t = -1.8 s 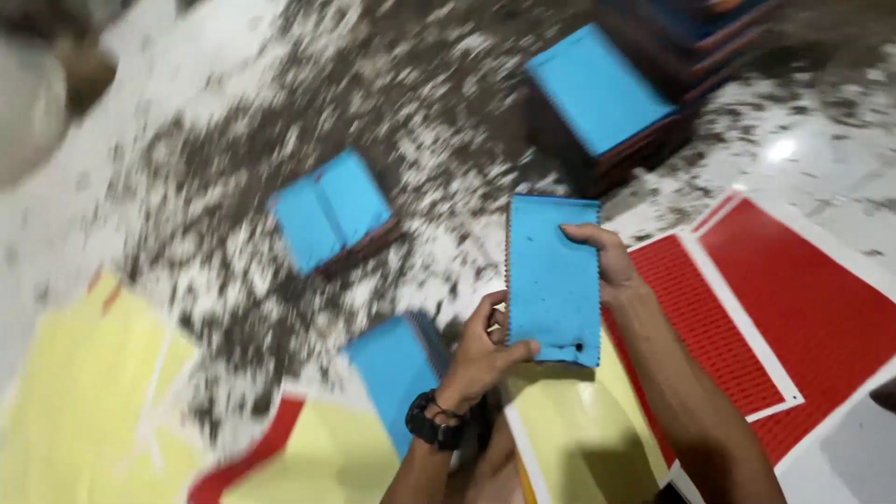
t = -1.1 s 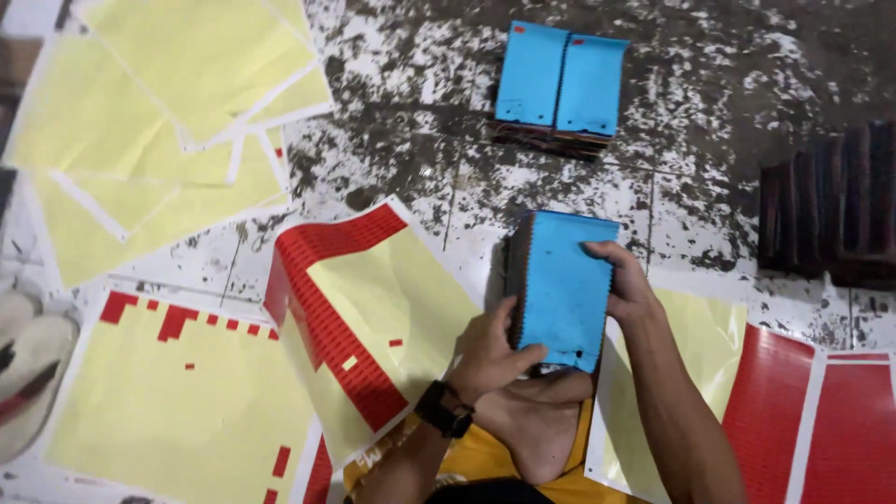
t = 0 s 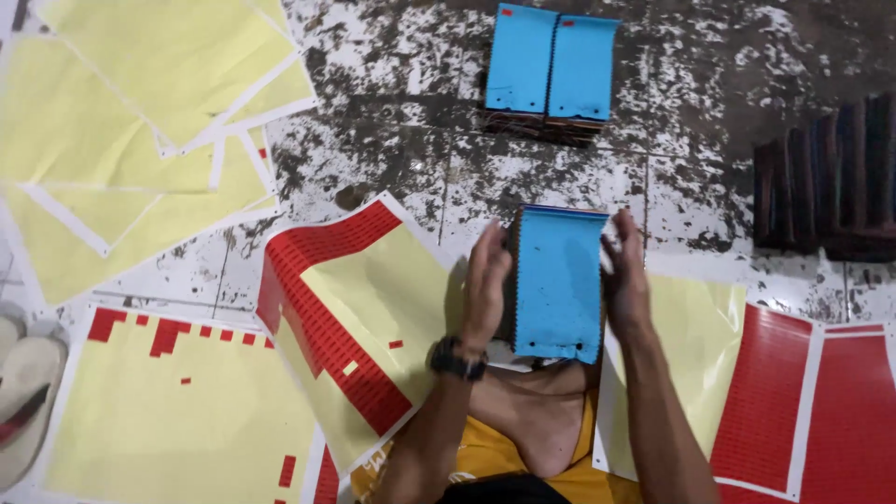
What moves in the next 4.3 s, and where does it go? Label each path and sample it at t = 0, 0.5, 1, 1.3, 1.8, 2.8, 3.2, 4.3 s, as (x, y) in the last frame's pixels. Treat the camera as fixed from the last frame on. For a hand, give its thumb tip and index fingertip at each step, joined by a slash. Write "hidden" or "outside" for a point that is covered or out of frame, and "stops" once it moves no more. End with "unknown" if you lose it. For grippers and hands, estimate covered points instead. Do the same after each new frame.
blue fabric swatch book: (560, 284) (565, 296) (563, 289) (548, 291) (550, 296) (646, 323) stops
half yellow, half red sticker sheet: (721, 392) (721, 392) (721, 392) (721, 392) (721, 392) (729, 420) (707, 417) (687, 413)
left hand: (508, 248)/(496, 219) (553, 221)/(530, 199) (531, 197)/(515, 200) (519, 203)/(501, 207) (523, 203)/(502, 213) outside/(769, 495) (667, 492)/(700, 443) (659, 501)/(679, 497)
right hand: (632, 234)/(624, 211) (577, 225)/(584, 199) (596, 217)/(555, 211) (559, 223)/(546, 221) (559, 226)/(543, 225) outside outside outside

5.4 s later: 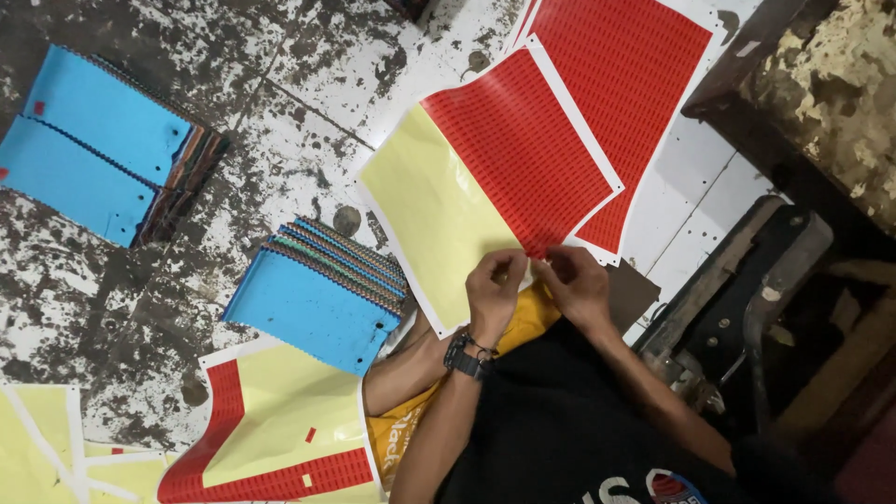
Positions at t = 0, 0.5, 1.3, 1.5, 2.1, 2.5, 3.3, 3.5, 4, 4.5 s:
left hand: (524, 259)/(523, 256) (534, 273)/(517, 247) (530, 272)/(502, 229) (516, 267)/(485, 230) (528, 270)/(496, 229) (513, 263)/(480, 232) (465, 251)/(453, 231) (467, 255)/(450, 233) (465, 255)/(447, 238) (436, 257)/(437, 235)
right hand: (536, 267)/(549, 256) (540, 285)/(538, 269) (537, 277)/(537, 272) (522, 265)/(537, 253) (535, 280)/(538, 264) (525, 261)/(536, 258) (518, 291)/(521, 278) (520, 260)/(541, 247) (516, 259)/(525, 258) (479, 316)/(498, 284)

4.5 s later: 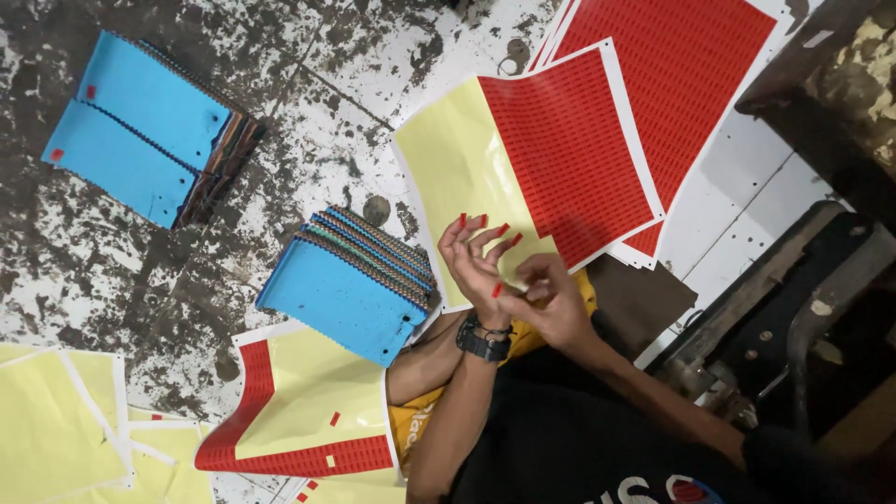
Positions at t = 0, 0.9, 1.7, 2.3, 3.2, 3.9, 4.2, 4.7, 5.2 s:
blue fabric swatch book: (343, 297) (343, 297) (343, 297) (343, 297) (353, 287) (353, 282) (356, 281) (347, 284) (339, 295)
small red sticker: hidden hidden (342, 345) (324, 344) (286, 280) hidden hidden hidden hidden
left hand: (459, 239)/(461, 217) (440, 223)/(443, 200) (310, 364)/(346, 342) (271, 376)/(318, 339) (299, 305)/(285, 284) (301, 301)/(280, 279) (293, 302)/(274, 280) (281, 313)/(254, 300) (287, 314)/(265, 297)
right hand: (499, 302)/(520, 270) (527, 264)/(540, 253) (376, 318)/(365, 319) (356, 327)/(354, 328) (293, 280)/(300, 271) (299, 268)/(290, 250) (304, 249)/(296, 248) (316, 280)/(312, 276) (289, 297)/(295, 290)

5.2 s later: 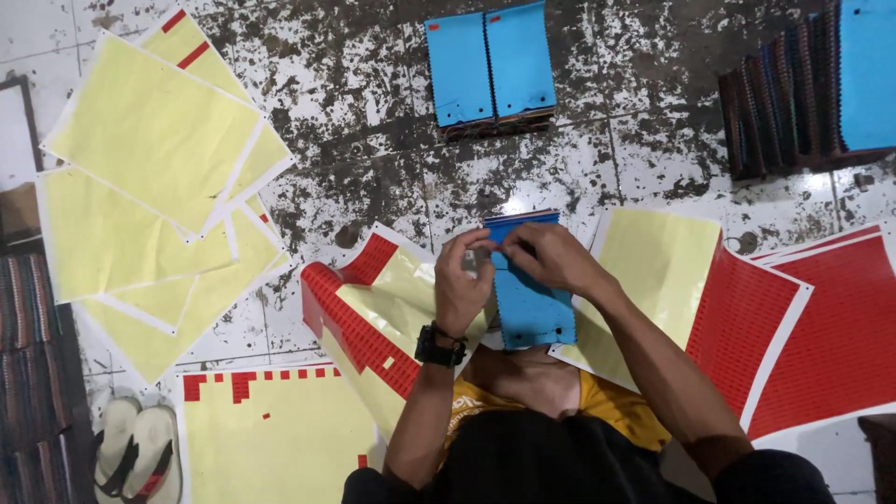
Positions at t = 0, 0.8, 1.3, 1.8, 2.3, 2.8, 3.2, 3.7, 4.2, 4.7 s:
small red sticker: hidden hidden (471, 226) (493, 249) (498, 228) hidden hidden hidden hidden hidden
small red sticker: hidden hidden hidden hidden hidden hidden (478, 240) (496, 253) (498, 231) (498, 227)
left hand: (483, 257)/(489, 233) (481, 254)/(498, 229) (460, 258)/(461, 234) (478, 249)/(479, 230) (464, 251)/(473, 238) (477, 243)/(497, 226) (458, 246)/(458, 221) (473, 247)/(479, 223) (460, 247)/(470, 237) (472, 254)/(485, 244)
right hand: (508, 249)/(507, 249) (516, 235)/(515, 222) (523, 228)/(523, 230) (509, 251)/(506, 251) (510, 229)/(509, 232) (523, 229)/(517, 205) (530, 242)/(531, 242) (512, 254)/(508, 250) (508, 230)/(504, 234) (508, 230)/(506, 230)

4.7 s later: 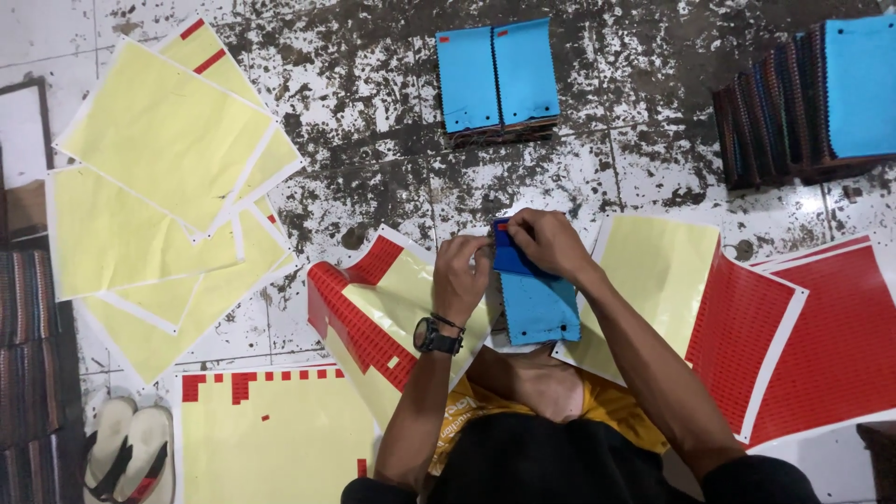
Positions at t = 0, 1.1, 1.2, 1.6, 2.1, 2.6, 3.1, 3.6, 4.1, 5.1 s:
small red sticker: hidden (471, 271) (484, 266) (500, 264) (505, 249) (503, 230) (504, 227) (505, 223) hidden hidden
small red sticker: hidden (464, 282) (478, 276) (469, 275) (459, 273) hidden hidden hidden hidden (499, 255)
left hand: (477, 252)/(490, 242) (475, 219)/(480, 209) (489, 214)/(496, 202) (492, 208)/(504, 198) (458, 219)/(454, 207) (482, 251)/(482, 237) (485, 246)/(506, 226) (469, 251)/(482, 239) (470, 238)/(472, 225) (467, 208)/(470, 197)
right hand: (512, 229)/(510, 230) (538, 271)/(532, 256) (524, 264)/(520, 252) (511, 267)/(507, 267) (518, 254)/(515, 254) (515, 229)/(518, 233) (530, 233)/(527, 207) (528, 224)/(528, 217) (532, 260)/(531, 249) (511, 257)/(509, 259)

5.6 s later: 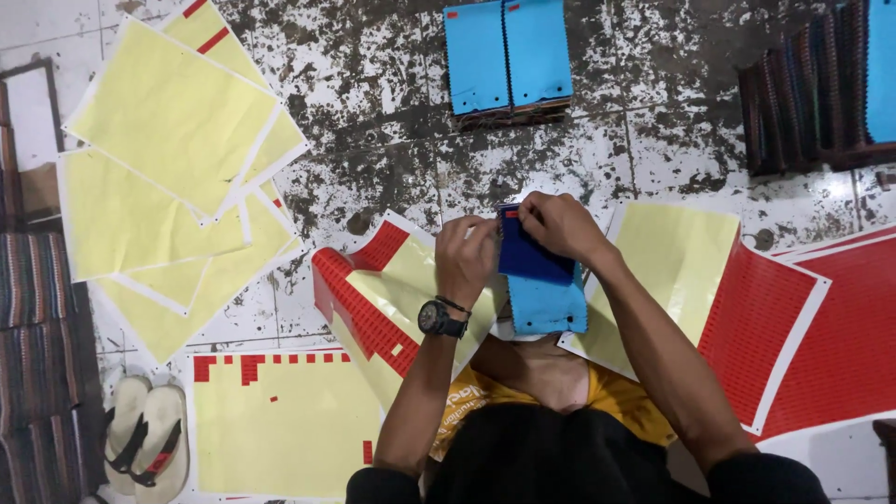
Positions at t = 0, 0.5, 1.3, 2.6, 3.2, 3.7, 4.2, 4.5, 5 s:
small red sticker: hidden hidden (476, 269) (512, 221) (509, 215) (508, 214) (508, 214) hidden hidden
left hand: (482, 232)/(494, 223) (494, 231)/(515, 213) (490, 190)/(497, 183) (469, 219)/(469, 211) (476, 232)/(490, 222) (490, 229)/(506, 219) (453, 231)/(464, 222) (438, 216)/(448, 208) (424, 222)/(431, 214)
right hand: (523, 218)/(528, 220) (540, 214)/(534, 195) (527, 286)/(526, 272) (523, 229)/(524, 228) (523, 224)/(527, 223) (530, 223)/(529, 201) (530, 203)/(535, 216) (532, 233)/(533, 231) (534, 243)/(537, 241)

